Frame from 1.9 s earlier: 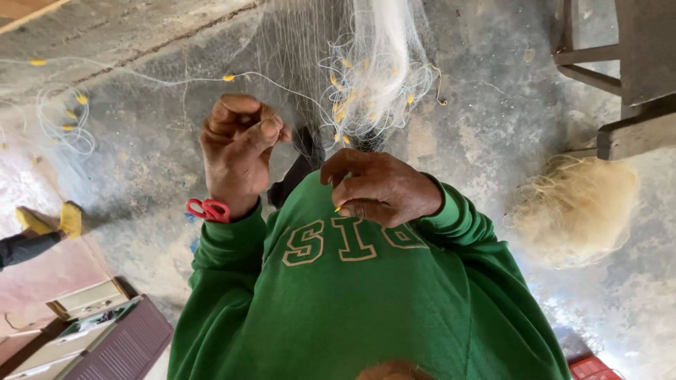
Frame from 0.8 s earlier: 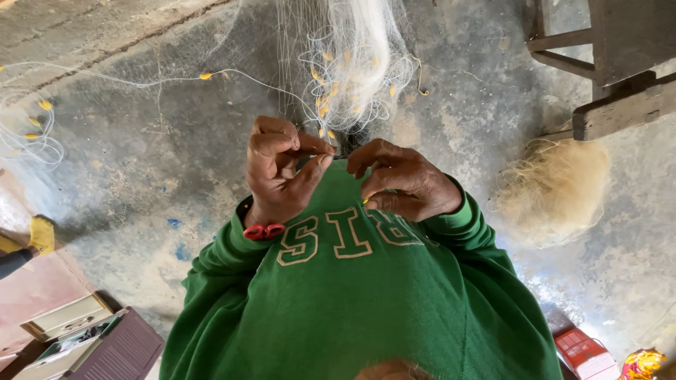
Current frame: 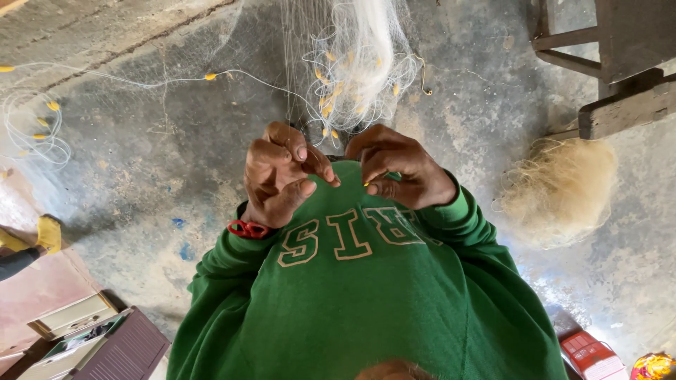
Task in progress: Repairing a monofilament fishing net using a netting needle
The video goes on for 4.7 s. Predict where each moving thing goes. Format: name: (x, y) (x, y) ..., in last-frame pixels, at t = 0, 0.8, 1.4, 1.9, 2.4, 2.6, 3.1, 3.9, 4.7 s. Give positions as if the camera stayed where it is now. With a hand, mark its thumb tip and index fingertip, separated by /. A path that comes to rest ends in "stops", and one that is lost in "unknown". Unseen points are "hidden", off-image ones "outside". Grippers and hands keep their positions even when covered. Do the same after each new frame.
yellow netting needle: (368, 184) (319, 234) (314, 237) (341, 145) (337, 148) (332, 152) (320, 165) (313, 308) (311, 349)
white monofilament fishing net with yellow floats: (351, 63) (367, 51) (364, 41) (359, 46) (364, 45) (366, 46) (369, 47) (367, 61) (375, 63)
left hand: (310, 184)/(287, 164) (306, 170)/(278, 158) (317, 162)/(302, 149) (308, 155)/(293, 149) (314, 154)/(293, 143) (317, 153)/(297, 143) (312, 148)/(292, 143) (302, 150)/(276, 133) (294, 139)/(279, 138)
right hand: (363, 189)/(363, 188) (323, 237)/(315, 237) (316, 242)/(311, 244) (351, 142)/(340, 136) (350, 146)/(338, 140) (346, 152)/(334, 139) (332, 155)/(319, 152) (314, 303)/(314, 308) (320, 331)/(307, 335)

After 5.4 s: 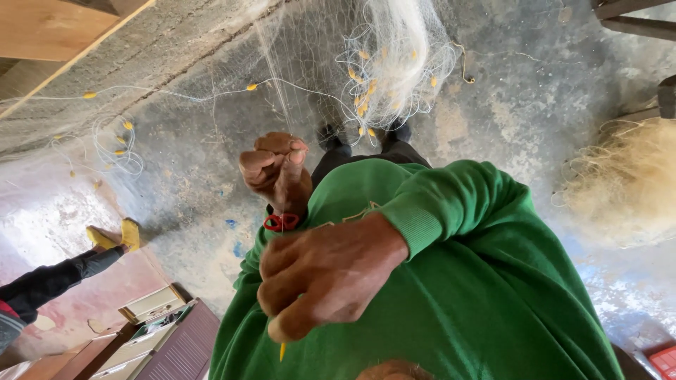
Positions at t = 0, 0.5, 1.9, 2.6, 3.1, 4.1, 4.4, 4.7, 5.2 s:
yellow netting needle: (283, 349) (318, 153) (313, 266) (322, 167) (311, 195) (350, 184) (384, 180) (451, 198) (427, 223)
white monofilament fishing net with yellow floats: (380, 63) (372, 63) (387, 68) (385, 75) (384, 79) (424, 81) (434, 72) (441, 68) (440, 53)
left hand: (298, 152)/(275, 163) (301, 166)/(276, 178) (309, 152)/(292, 156) (305, 173)/(292, 186) (306, 179)/(289, 181) (311, 173)/(288, 155) (344, 170)/(318, 158) (402, 175)/(383, 156) (435, 58)/(422, 65)
right hand: (285, 318)/(280, 333) (338, 138)/(332, 142) (314, 265)/(311, 268) (335, 165)/(325, 163) (325, 189)/(310, 190) (350, 186)/(350, 184) (387, 183)/(378, 183) (456, 202)/(442, 193) (431, 225)/(427, 216)

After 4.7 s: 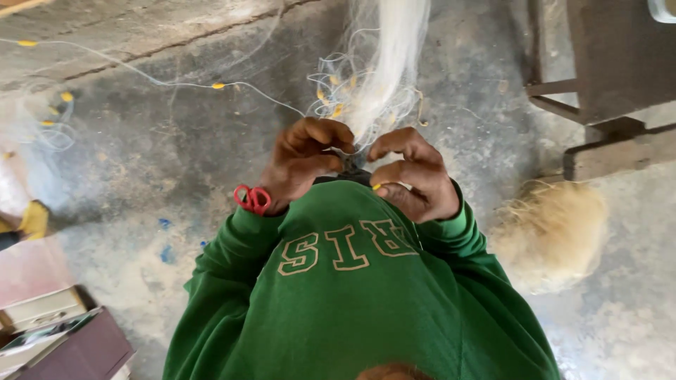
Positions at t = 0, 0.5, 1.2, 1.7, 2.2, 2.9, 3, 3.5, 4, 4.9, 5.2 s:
yellow netting needle: (377, 187) (351, 203) (319, 160) (352, 156) (342, 162) (323, 162) (324, 161) (305, 166) (333, 168) (342, 179) (346, 170)
white monofilament fishing net with yellow floats: (382, 69) (381, 51) (346, 32) (347, 41) (343, 46) (326, 53) (323, 53) (329, 49) (330, 47) (339, 51) (339, 57)
left hand: (340, 167)/(324, 146) (377, 55)/(365, 59) (202, 86)/(101, 24) (250, 99)/(166, 17) (256, 97)/(206, 25) (250, 130)/(180, 59) (245, 134)/(172, 62) (255, 130)/(166, 60) (275, 113)/(264, 58) (284, 107)/(293, 124) (275, 111)/(286, 119)
right hand: (381, 190)/(371, 182) (354, 204)/(353, 198) (319, 164)/(316, 161) (355, 157)/(343, 157) (341, 163)/(332, 163) (323, 163)/(315, 165) (324, 162)/(316, 163) (305, 167)/(297, 168) (334, 171)/(322, 169) (341, 183)/(332, 182) (348, 172)/(340, 175)

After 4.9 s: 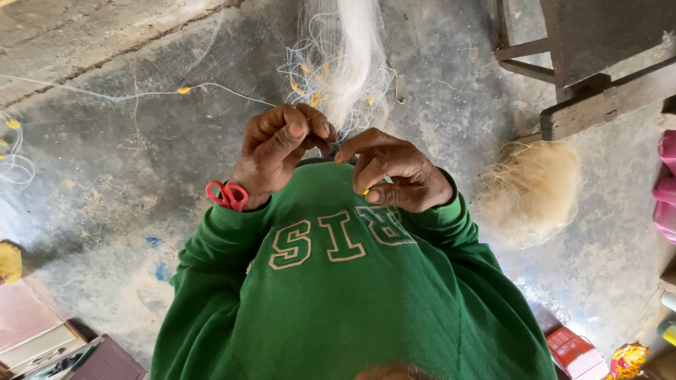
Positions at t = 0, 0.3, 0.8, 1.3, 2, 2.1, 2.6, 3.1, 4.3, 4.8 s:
yellow netting needle: (367, 192) (369, 182) (374, 165) (394, 237) (247, 313) (251, 313) (267, 286) (266, 278) (322, 208) (320, 123)
white monofilament fishing net with yellow floats: (349, 63) (349, 68) (341, 69) (344, 71) (357, 70) (358, 70) (364, 66) (348, 67) (340, 64) (333, 68)
left hand: (297, 127)/(306, 141) (287, 132)/(297, 137) (266, 154)/(281, 133) (285, 147)/(284, 118) (283, 197)/(270, 131) (268, 189)/(274, 125) (239, 162)/(284, 129) (237, 167)/(279, 131) (289, 151)/(267, 126) (295, 166)/(280, 130)
right hand: (367, 197)/(357, 196) (373, 185)/(363, 188) (381, 160)/(369, 163) (402, 239)/(385, 226) (249, 310)/(260, 304) (255, 310)/(265, 303) (272, 272)/(265, 278) (271, 258)/(260, 266) (373, 222)/(321, 219) (303, 142)/(295, 123)

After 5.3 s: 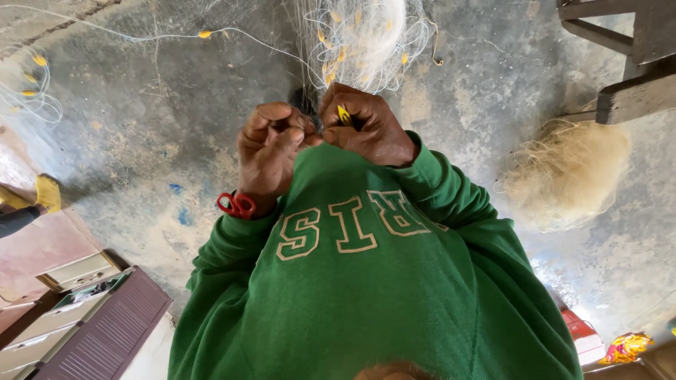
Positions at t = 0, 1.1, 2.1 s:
yellow netting needle: (344, 115) (353, 134) (413, 213)
white monofilament fishing net with yellow floats: (359, 44) (368, 51) (374, 35)
left hand: (296, 136)/(285, 112) (295, 146)/(294, 128) (299, 153)/(284, 139)
right hand: (318, 135)/(328, 135) (333, 148)/(338, 150) (389, 219)/(403, 211)

